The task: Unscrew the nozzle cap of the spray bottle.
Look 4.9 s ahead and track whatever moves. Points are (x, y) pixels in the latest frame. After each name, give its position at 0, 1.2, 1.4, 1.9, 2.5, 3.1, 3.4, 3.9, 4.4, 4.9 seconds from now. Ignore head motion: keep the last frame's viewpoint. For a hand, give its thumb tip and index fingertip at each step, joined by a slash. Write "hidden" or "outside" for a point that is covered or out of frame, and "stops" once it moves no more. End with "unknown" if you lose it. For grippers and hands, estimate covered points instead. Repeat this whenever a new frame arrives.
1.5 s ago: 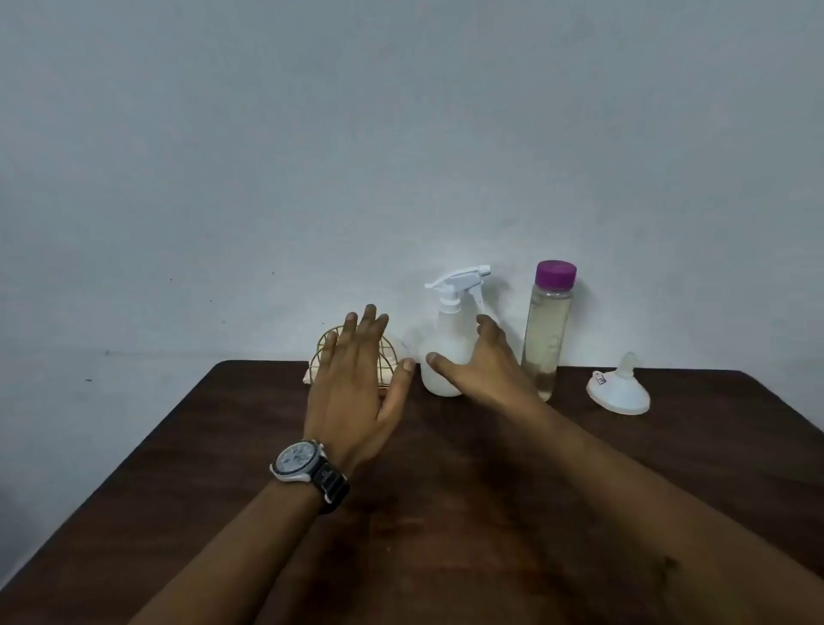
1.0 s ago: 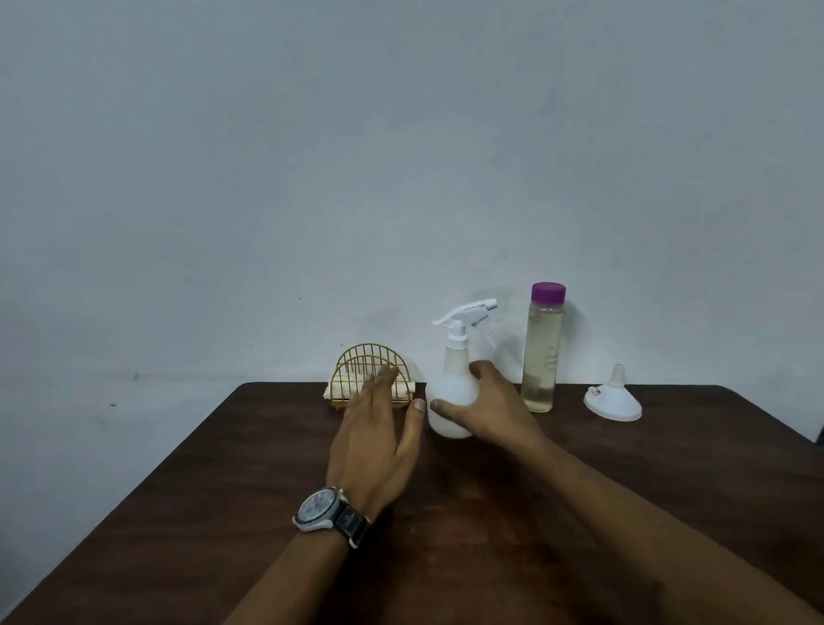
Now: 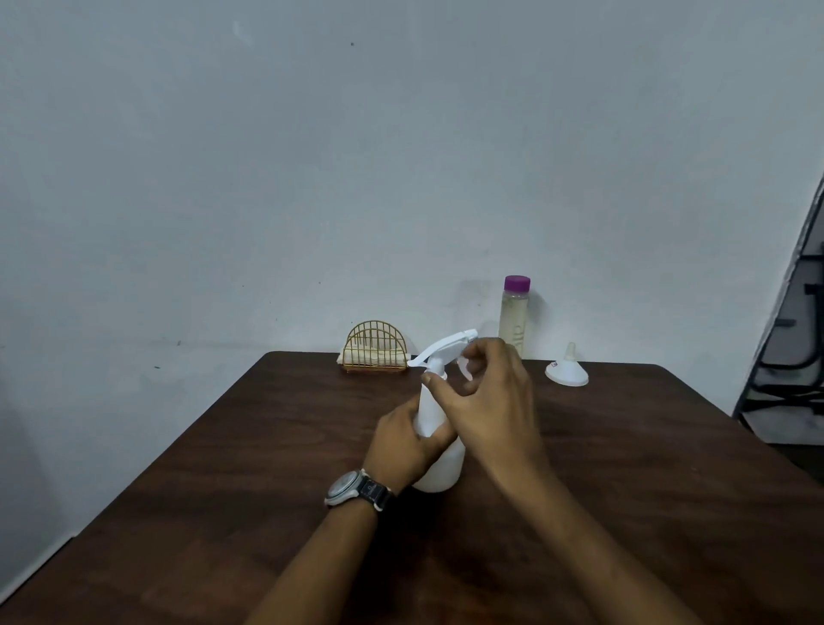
white trigger nozzle with tube: (445, 349) (436, 350) (438, 349) (439, 339) (415, 349) (421, 359) (421, 374) (428, 357) (424, 366) (429, 348)
left hand: (459, 417)/(445, 402) (440, 385)/(432, 369) (438, 381)/(432, 367) (443, 382)/(432, 361) (441, 377)/(436, 377) (443, 380)/(434, 366) (423, 381)/(443, 381) (441, 379)/(426, 367) (444, 380)/(431, 370) (437, 381)/(425, 364)
right hand: (427, 376)/(463, 355) (421, 336)/(434, 353) (421, 345)/(424, 358) (411, 342)/(441, 348) (415, 372)/(418, 336) (432, 336)/(420, 339) (396, 344)/(425, 350) (451, 350)/(400, 353) (442, 351)/(421, 364) (387, 361)/(409, 326)

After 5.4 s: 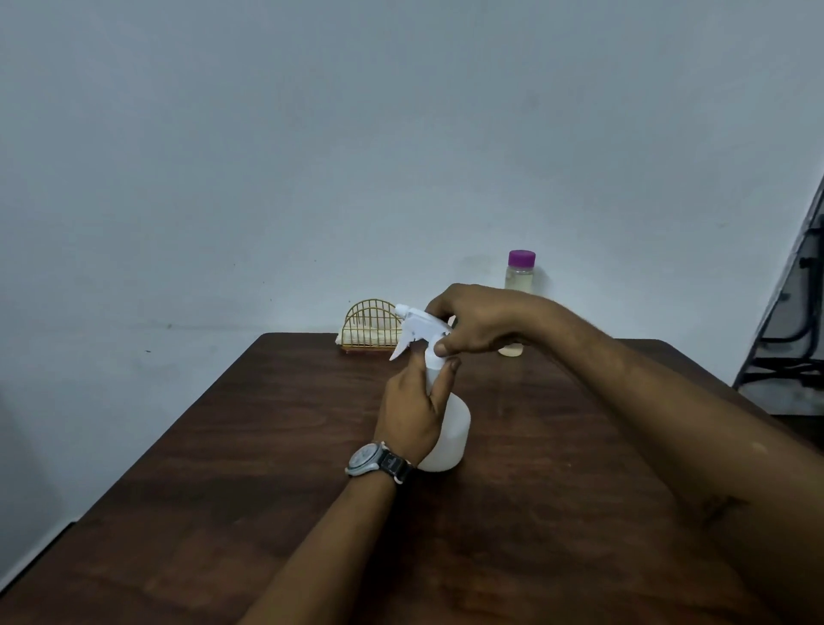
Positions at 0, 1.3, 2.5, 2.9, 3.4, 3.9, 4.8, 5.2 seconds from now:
translucent white spray bottle body: (448, 429) (452, 437) (451, 455) (455, 451) (452, 443) stops
white trigger nozzle with tube: (421, 327) (433, 338) (436, 356) (440, 354) stops
left hand: (451, 358)/(435, 344) (467, 393)/(457, 362) (461, 494)/(473, 422) (497, 480)/(463, 394) (478, 471)/(450, 411) (478, 472)/(449, 404) (477, 474)/(446, 409) (479, 474)/(454, 406)
right hand: (439, 349)/(434, 340) (440, 363)/(421, 340) (455, 387)/(444, 372) (434, 393)/(432, 346) (451, 390)/(440, 322) (434, 390)/(448, 310) (447, 377)/(438, 310) (451, 375)/(436, 306)

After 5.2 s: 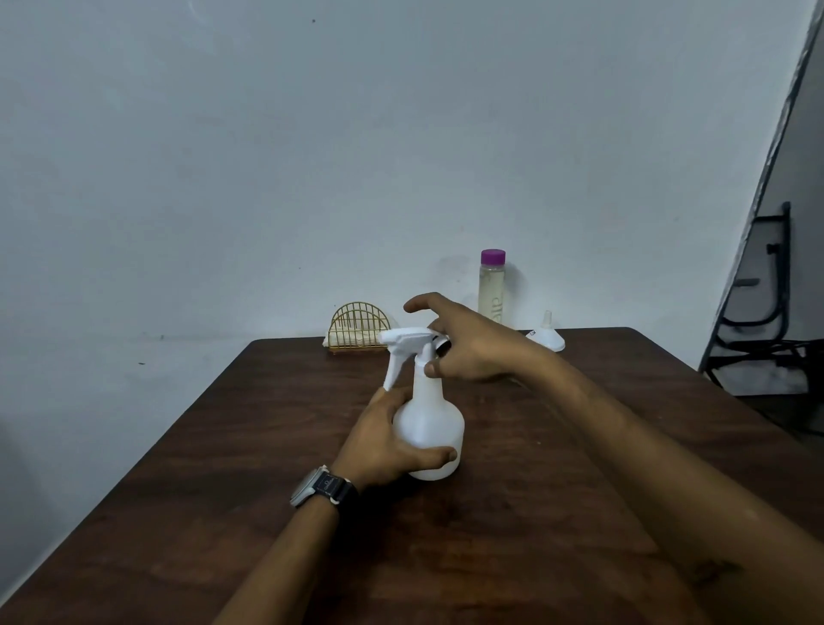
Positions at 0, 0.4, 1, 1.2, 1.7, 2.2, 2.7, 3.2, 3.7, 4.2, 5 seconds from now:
translucent white spray bottle body: (430, 427) (429, 427) (429, 426) (429, 427) (428, 426) (429, 426) (429, 426) (429, 426) (429, 426) (429, 425) (412, 413)
white trigger nozzle with tube: (411, 341) (413, 342) (412, 336) (411, 335) (409, 336) (410, 340) (409, 337) (409, 337) (415, 313) (448, 257) (489, 237)
left hand: (453, 452)/(430, 395) (454, 453)/(431, 391) (453, 453)/(427, 395) (452, 453)/(426, 396) (453, 454)/(427, 394) (453, 454)/(428, 398) (453, 454)/(428, 386) (453, 453)/(429, 395) (454, 456)/(426, 397) (453, 455)/(428, 396) (442, 431)/(397, 373)
right hand: (423, 364)/(408, 304) (422, 366)/(402, 311) (412, 369)/(407, 315) (420, 380)/(406, 317) (403, 373)/(409, 311) (425, 360)/(399, 313) (400, 377)/(407, 312) (421, 364)/(396, 312) (415, 342)/(408, 299) (444, 287)/(447, 232) (488, 276)/(489, 203)

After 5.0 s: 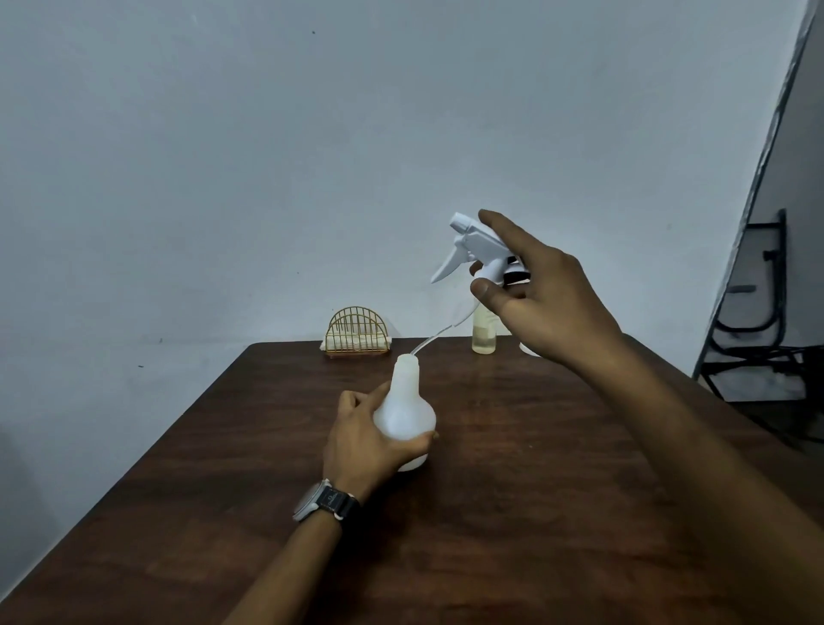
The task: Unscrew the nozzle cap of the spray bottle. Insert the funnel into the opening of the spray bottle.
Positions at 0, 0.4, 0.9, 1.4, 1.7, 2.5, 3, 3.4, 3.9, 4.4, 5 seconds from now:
translucent white spray bottle body: (406, 416) (363, 393) (338, 407) (348, 416) (382, 425) (402, 423) (410, 415) (418, 391) (418, 389) (417, 405) (410, 446)
white trigger nozzle with tube: (478, 245) (483, 250) (530, 264) (556, 313) (529, 372) (489, 412) stops
white plastic funnel: (528, 349) (528, 349) (528, 349) (528, 349) (528, 349) (528, 349) (528, 349) (527, 331) (525, 337) (521, 312) (398, 330)
left hand: (434, 434)/(391, 377) (383, 418)/(359, 360) (358, 436)/(329, 367) (378, 428)/(333, 377) (409, 440)/(371, 390) (425, 446)/(390, 387) (432, 442)/(401, 384) (437, 417)/(409, 363) (437, 414)/(411, 363) (437, 430)/(406, 377) (432, 475)/(400, 409)
right hand: (478, 282)/(479, 212) (478, 287)/(486, 222) (515, 295)/(519, 267) (536, 326)/(574, 292) (531, 377)/(525, 364) (495, 406)/(497, 391) (537, 348)/(544, 341) (530, 343)/(533, 324) (525, 353)/(529, 339) (515, 319)/(508, 310) (426, 282)/(397, 327)

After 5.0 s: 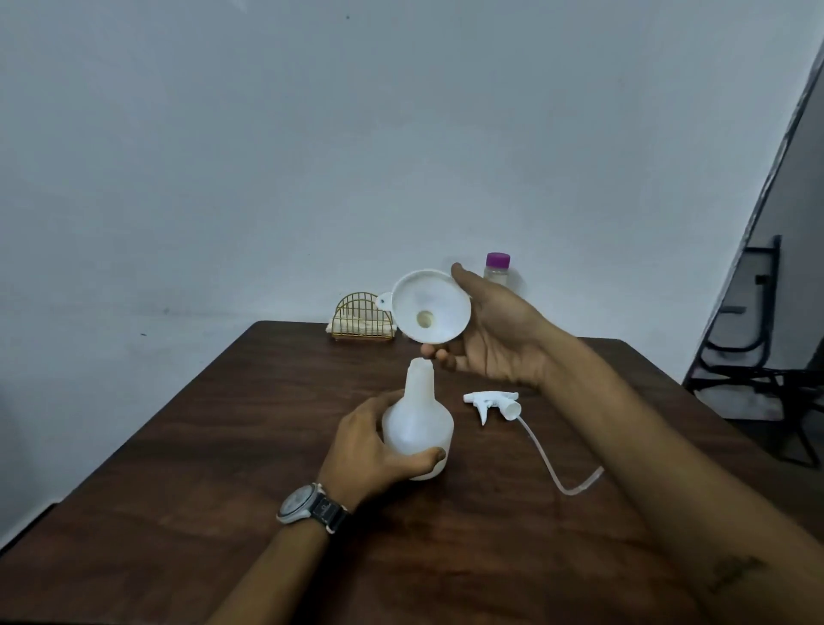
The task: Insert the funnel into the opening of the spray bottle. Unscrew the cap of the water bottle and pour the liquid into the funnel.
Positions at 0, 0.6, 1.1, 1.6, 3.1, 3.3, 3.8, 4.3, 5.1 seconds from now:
translucent white spray bottle body: (418, 425) (418, 424) (418, 424) (418, 426) (400, 409) stops
white plastic funnel: (430, 307) (440, 326) (427, 338) (425, 334) (413, 331) stops
clear water bottle with yellowish liquid: (496, 277) (496, 277) (496, 277) (496, 277) (486, 303) (486, 304) (480, 302) (486, 227) (422, 515)
purple screw cap: (498, 260) (498, 260) (498, 260) (498, 260) (493, 260) (493, 260) (488, 261) (512, 154) (440, 373)
left hand: (440, 453)/(411, 390) (441, 450)/(408, 387) (440, 451)/(409, 388) (440, 455)/(408, 389) (385, 414)/(385, 390) (386, 413)/(385, 392) (386, 409)/(383, 393) (384, 408)/(379, 392) (451, 483)/(425, 425)
right hand: (450, 268)/(416, 310) (448, 301)/(422, 351) (435, 303)/(439, 305) (400, 345)/(432, 299) (483, 285)/(501, 251) (484, 287)/(498, 255) (477, 291)/(489, 258) (485, 202)/(513, 140) (408, 459)/(426, 351)

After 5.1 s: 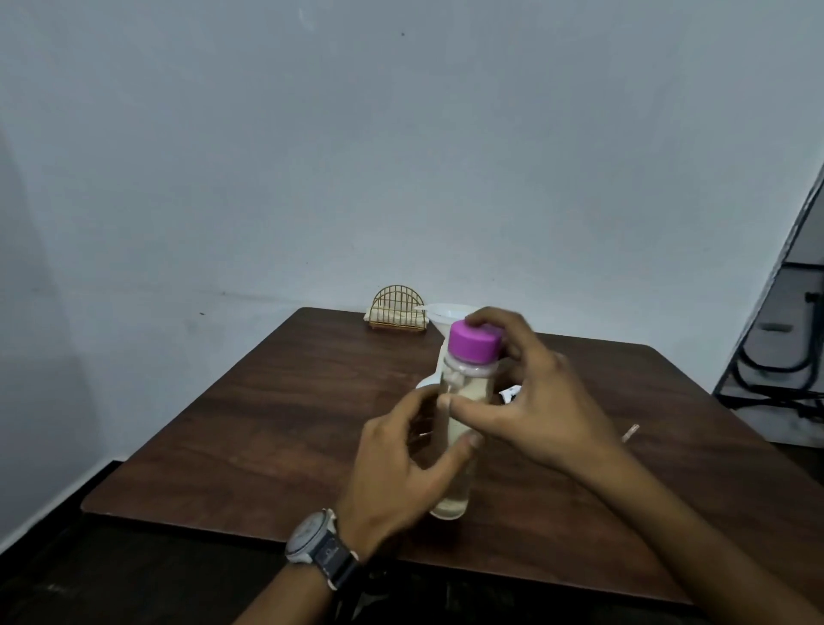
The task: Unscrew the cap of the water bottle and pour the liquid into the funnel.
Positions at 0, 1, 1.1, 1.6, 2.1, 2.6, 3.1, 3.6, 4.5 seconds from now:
purple screw cap: (475, 341) (462, 347) (460, 349) (460, 354) (464, 355) (480, 351) (483, 346) (480, 350) (478, 355)
left hand: (479, 437)/(457, 391) (484, 434)/(463, 416) (483, 435)/(466, 416) (482, 438)/(468, 414) (485, 436)/(472, 410) (496, 433)/(484, 403) stops
right hand: (444, 412)/(464, 325) (424, 345)/(451, 352) (425, 346)/(454, 359) (427, 337)/(429, 309) (436, 328)/(440, 324) (453, 336)/(460, 336) (465, 342)/(450, 337) (483, 351)/(450, 348) (471, 339)/(438, 344)

